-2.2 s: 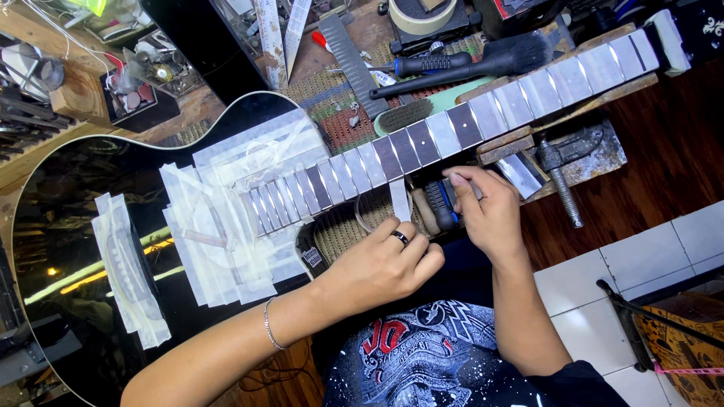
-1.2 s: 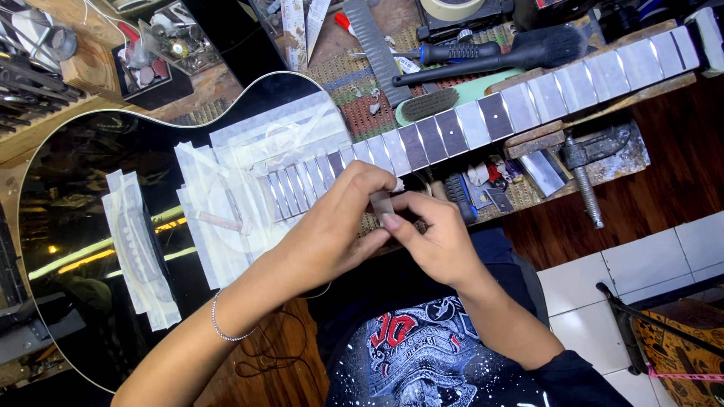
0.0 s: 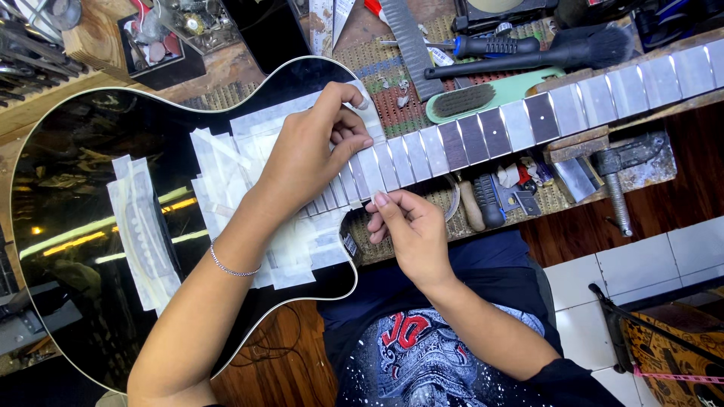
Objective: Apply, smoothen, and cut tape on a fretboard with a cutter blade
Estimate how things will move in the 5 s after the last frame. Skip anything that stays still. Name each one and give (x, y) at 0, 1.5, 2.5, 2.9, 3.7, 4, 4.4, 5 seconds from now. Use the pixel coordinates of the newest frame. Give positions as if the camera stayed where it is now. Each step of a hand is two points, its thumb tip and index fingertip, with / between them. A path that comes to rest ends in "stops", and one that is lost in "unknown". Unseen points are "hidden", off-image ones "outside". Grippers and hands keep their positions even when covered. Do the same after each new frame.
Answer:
left hand: (366, 142)/(360, 109) (362, 146)/(379, 108) (374, 188)/(395, 93) (361, 155)/(395, 93) (351, 118)/(347, 66) stops
right hand: (380, 196)/(368, 208) (379, 200)/(371, 211) (385, 210)/(376, 221) (421, 201)/(408, 206) (368, 165)/(372, 82) (366, 149)/(372, 64) (376, 183)/(364, 72) (379, 197)/(366, 91)

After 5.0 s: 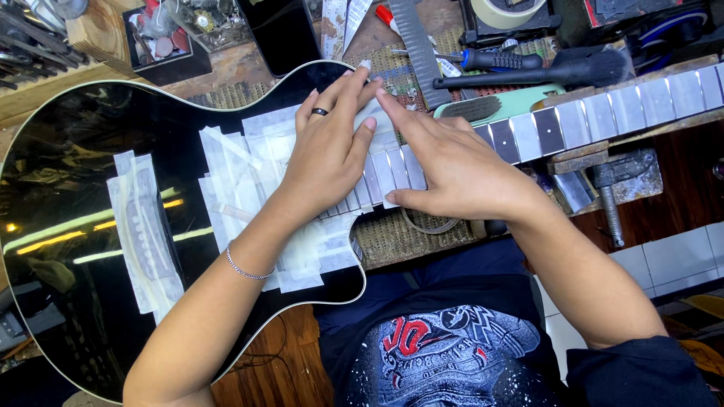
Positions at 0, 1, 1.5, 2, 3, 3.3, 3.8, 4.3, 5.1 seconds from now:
small steel cutter blade: hidden hidden (532, 202) (390, 159) (384, 157) (383, 158) (387, 169) (395, 201) (415, 226)
left hand: (370, 120)/(367, 71) (386, 148)/(380, 81) (347, 120)/(363, 77) (342, 102)/(361, 87) (342, 102)/(361, 85) (342, 102)/(361, 85) (342, 104)/(361, 86) (346, 106)/(362, 88) (386, 205)/(418, 171)
right hand: (391, 200)/(384, 95) (514, 234)/(516, 210) (535, 208)/(540, 206) (391, 163)/(388, 147) (387, 161)/(381, 144) (385, 161)/(377, 145) (390, 174)/(382, 159) (400, 212)/(396, 190) (420, 234)/(414, 214)

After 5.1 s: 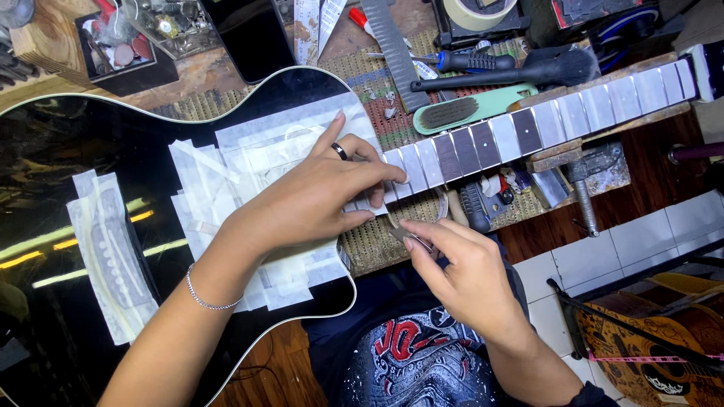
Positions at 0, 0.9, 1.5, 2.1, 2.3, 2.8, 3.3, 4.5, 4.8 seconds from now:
small steel cutter blade: (404, 235) (387, 175) (375, 166) (371, 163) (372, 162) (371, 162) (373, 169) (395, 234) (410, 247)
thin curled masking tape trimmings: hidden (325, 124) (333, 72) (327, 71) (327, 70) (327, 70) (324, 72) (316, 72) (332, 91)
left hand: (373, 216)/(404, 180) (295, 101)/(304, 80) (295, 88)/(307, 75) (303, 87)/(310, 80) (303, 87)/(310, 82) (302, 86)/(311, 80) (301, 86)/(308, 80) (286, 90)/(302, 69) (376, 173)/(388, 150)
right hand: (410, 243)/(402, 222) (393, 183)/(393, 164) (380, 174)/(378, 156) (378, 169)/(375, 156) (378, 170)/(374, 156) (379, 174)/(373, 158) (382, 182)/(377, 169) (398, 241)/(396, 229) (412, 260)/(410, 247)

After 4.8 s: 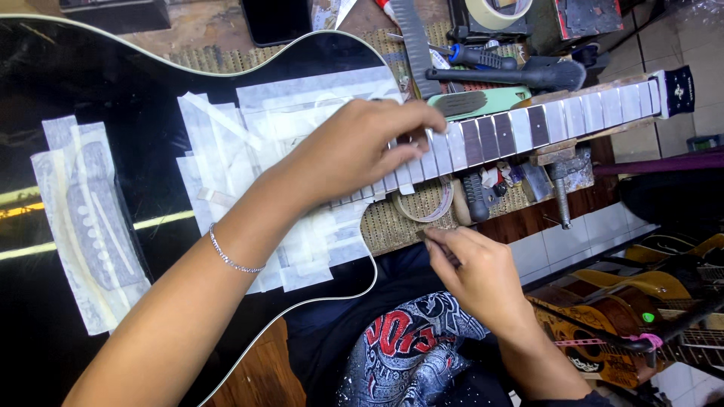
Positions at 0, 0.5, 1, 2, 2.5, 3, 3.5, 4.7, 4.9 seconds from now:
small steel cutter blade: (425, 235) (424, 252) (426, 251) (411, 146) (403, 139) (401, 140) (404, 165) (466, 213) (471, 211)
thin curled masking tape trimmings: (383, 67) (398, 100) (410, 128) (388, 87) (393, 91) (392, 91) (396, 91) hidden hidden
left hand: (417, 156)/(437, 133) (397, 187)/(441, 187) (399, 128)/(412, 122) (381, 89)/(385, 84) (381, 85)/(384, 81) (381, 84)/(384, 83) (383, 89)/(386, 83) (417, 160)/(434, 161) (414, 152)/(412, 155)
right hand: (428, 247)/(426, 234) (432, 258)/(425, 245) (435, 260)/(428, 249) (419, 160)/(419, 145) (410, 154)/(410, 138) (407, 151)/(406, 137) (407, 174)/(410, 169) (474, 222)/(471, 214) (479, 221)/(478, 212)

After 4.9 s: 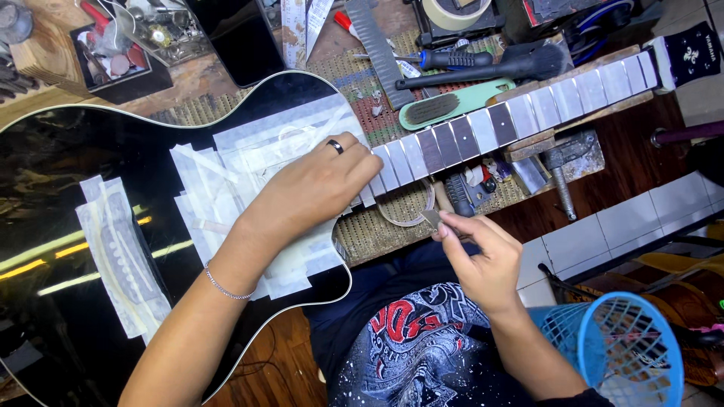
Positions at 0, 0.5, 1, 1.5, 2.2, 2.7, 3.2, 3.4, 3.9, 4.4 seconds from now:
small steel cutter blade: (432, 217) (418, 221) (411, 226) (402, 235) (367, 184) (363, 186) (383, 208) (403, 222) (428, 222) (425, 242)
thin curled masking tape trimmings: hidden hidden hidden (318, 153) (343, 132) (347, 133) hidden hidden hidden (324, 135)
left hand: (365, 170)/(365, 172) (326, 124)/(332, 114) (295, 106)/(302, 99) (337, 158)/(338, 129) (344, 143)/(344, 131) (345, 139)/(346, 128) (349, 157)/(352, 129) (357, 180)/(359, 127) (351, 176)/(358, 127) (331, 146)/(327, 109)
right hand: (441, 226)/(438, 218) (425, 227)/(422, 218) (421, 231)/(415, 221) (411, 243)/(406, 220) (375, 192)/(373, 179) (371, 193)/(367, 183) (393, 217)/(385, 211) (413, 229)/(407, 222) (439, 227)/(433, 221) (434, 245)/(428, 239)

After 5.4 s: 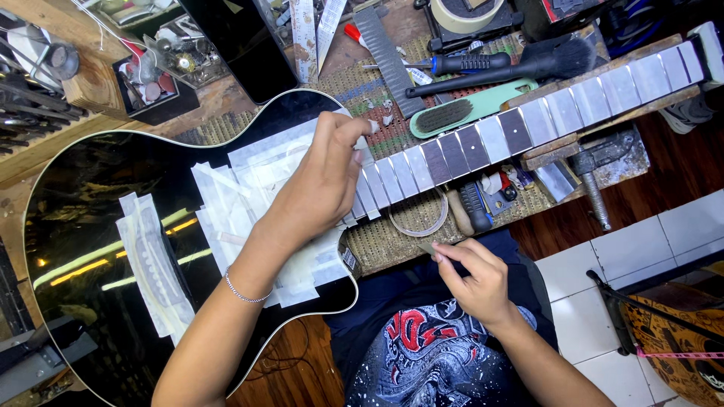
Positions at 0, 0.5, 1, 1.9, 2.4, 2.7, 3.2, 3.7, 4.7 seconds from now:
small steel cutter blade: (428, 245) (432, 247) (436, 248) (481, 228) (451, 224) (462, 221) (511, 195) (521, 181) hidden
thin curled masking tape trimmings: hidden hidden (345, 160) (339, 153) (345, 157) (341, 148) (353, 147) (363, 150) hidden
left hand: (356, 149)/(371, 124) (352, 151)/(365, 126) (353, 160)/(362, 130) (356, 170)/(328, 95) (362, 179)/(338, 92) (363, 165)/(338, 99) (352, 147)/(343, 109) (365, 162)/(357, 131) (363, 166)/(354, 134)
right hand: (438, 252)/(430, 246) (442, 252)/(436, 246) (447, 253)/(440, 246) (489, 234)/(484, 226) (464, 228)/(464, 215) (475, 226)/(474, 214) (523, 203)/(527, 191) (535, 186)/(540, 176) (610, 120)/(615, 125)

